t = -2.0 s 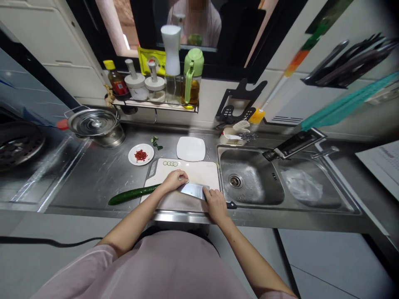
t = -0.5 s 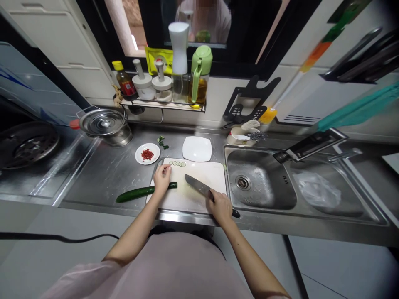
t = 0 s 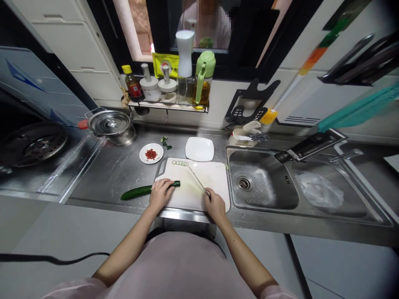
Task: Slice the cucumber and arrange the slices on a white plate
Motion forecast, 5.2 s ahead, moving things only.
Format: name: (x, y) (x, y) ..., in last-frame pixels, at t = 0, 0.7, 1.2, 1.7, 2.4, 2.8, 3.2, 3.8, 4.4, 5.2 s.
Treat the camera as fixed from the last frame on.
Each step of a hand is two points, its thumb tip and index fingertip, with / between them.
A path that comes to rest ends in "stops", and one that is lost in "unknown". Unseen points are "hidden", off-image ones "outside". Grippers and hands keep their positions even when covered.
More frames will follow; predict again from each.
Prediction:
kitchen knife with black handle: (201, 185) (190, 188) (185, 186) (184, 186) (184, 190) (185, 194) (183, 192) (182, 190) (182, 182) (200, 186)
right hand: (207, 194)/(205, 190) (194, 197)/(192, 193) (187, 194)/(187, 191) (187, 195)/(185, 192) (186, 199)/(185, 198) (187, 203)/(186, 201) (186, 201)/(185, 198) (184, 198)/(183, 196) (183, 189)/(182, 186) (208, 192)/(206, 181)

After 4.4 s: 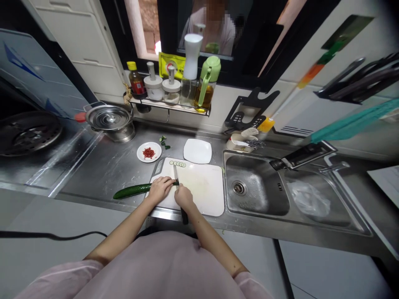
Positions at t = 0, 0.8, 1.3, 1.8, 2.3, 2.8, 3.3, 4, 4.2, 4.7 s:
kitchen knife with black handle: (178, 183) (196, 188) (201, 194) (204, 196) (207, 197) (206, 196) (202, 192) (182, 187) stops
thin cucumber slice: hidden (186, 179) (188, 185) (186, 168) (187, 165) stops
left hand: (172, 185)/(175, 181) (170, 182)/(172, 177) (187, 183)/(187, 182) (184, 168)/(185, 168) (184, 164)/(186, 164) (184, 162)/(184, 164) (169, 173)/(171, 170) (171, 184)/(175, 182) stops
right hand: (179, 190)/(178, 187) (203, 195)/(202, 183) (206, 198)/(204, 187) (211, 204)/(211, 192) (213, 205)/(213, 193) (213, 204)/(213, 192) (207, 199)/(207, 189) (184, 194)/(184, 192) (181, 194)/(181, 193) (181, 194)/(180, 194)

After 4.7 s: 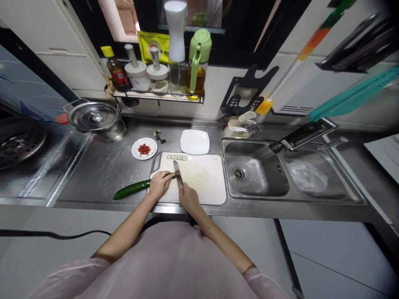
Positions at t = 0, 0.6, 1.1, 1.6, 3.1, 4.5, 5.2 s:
kitchen knife with black handle: (180, 181) (180, 183) (180, 187) (180, 185) (186, 176) (207, 188) (207, 189)
thin cucumber slice: hidden hidden hidden hidden hidden (195, 180) (188, 159)
left hand: (171, 178)/(175, 174) (171, 178)/(175, 175) (171, 178)/(175, 175) (171, 178)/(175, 175) (172, 180)/(174, 175) (195, 179)/(196, 178) (186, 158)/(188, 157)
right hand: (183, 188)/(182, 188) (182, 192)/(181, 191) (183, 196)/(182, 195) (181, 192)/(181, 191) (189, 184)/(188, 181) (210, 195)/(209, 185) (214, 196)/(213, 186)

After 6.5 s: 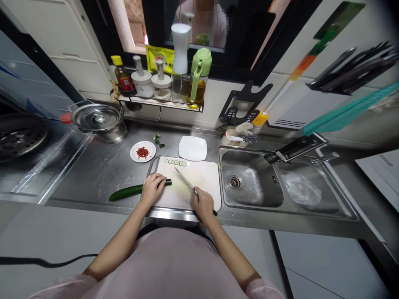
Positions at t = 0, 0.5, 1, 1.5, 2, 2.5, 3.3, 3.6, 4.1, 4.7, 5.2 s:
kitchen knife with black handle: (190, 186) (182, 183) (175, 184) (175, 185) (175, 189) (176, 192) (174, 188) (173, 187) (172, 183) (183, 182) (194, 191)
right hand: (196, 193)/(194, 188) (184, 189)/(183, 188) (178, 192)/(177, 190) (177, 193)/(177, 191) (178, 197)/(177, 196) (179, 202)/(178, 200) (176, 196)/(176, 195) (175, 195)/(175, 194) (173, 191)/(173, 189) (187, 192)/(186, 189) (201, 198)/(201, 188)

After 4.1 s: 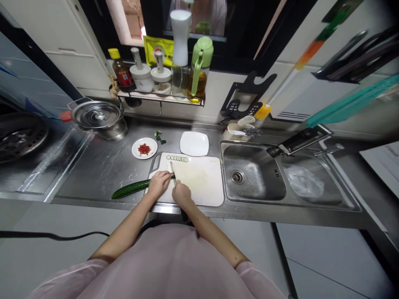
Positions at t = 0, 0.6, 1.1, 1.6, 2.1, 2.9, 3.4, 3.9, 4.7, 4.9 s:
kitchen knife with black handle: (175, 179) (186, 178) (197, 186) (202, 190) (204, 188) (212, 189) (212, 183) stops
long green cucumber: (143, 184) (143, 185) (142, 185) (143, 186) (143, 186) (143, 186) (144, 185) (142, 179) (135, 171) (134, 173)
thin cucumber slice: hidden hidden (189, 178) (191, 183) (194, 181) (189, 160) stops
left hand: (170, 177)/(174, 175) (171, 180)/(173, 177) (173, 176)/(174, 170) (190, 179)/(190, 179) (193, 179)/(193, 178) (187, 157)/(187, 157) (165, 183)/(165, 173) (148, 181)/(150, 173) (145, 171)/(143, 162) (149, 169)/(143, 159)
right hand: (176, 187)/(176, 184) (191, 187)/(189, 184) (204, 193)/(204, 183) (206, 196)/(205, 186) (209, 195)/(207, 185) (216, 197)/(217, 188) (213, 190)/(217, 183) stops

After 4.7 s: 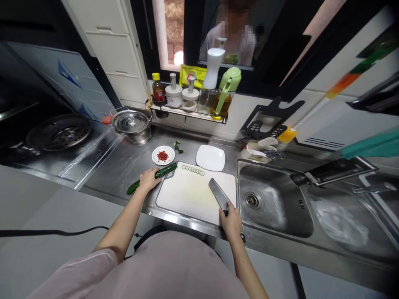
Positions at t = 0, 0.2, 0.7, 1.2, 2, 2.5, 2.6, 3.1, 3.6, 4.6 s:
kitchen knife with black handle: (223, 201) (223, 201) (226, 203) (228, 203) (210, 205) (208, 206) stops
thin cucumber slice: (203, 174) (203, 174) (203, 174) (203, 174) (193, 189) stops
left hand: (161, 178)/(160, 169) (164, 176)/(161, 166) (199, 177)/(200, 173) (202, 174)/(203, 173) (190, 187)/(192, 186) stops
right hand: (222, 209)/(228, 202) (223, 209)/(227, 202) (228, 211)/(230, 207) (232, 211)/(233, 207) (217, 211)/(216, 212) (215, 214)/(214, 215) (215, 214)/(213, 215) (214, 218)/(210, 214) (214, 213)/(210, 211) (213, 213)/(210, 211)

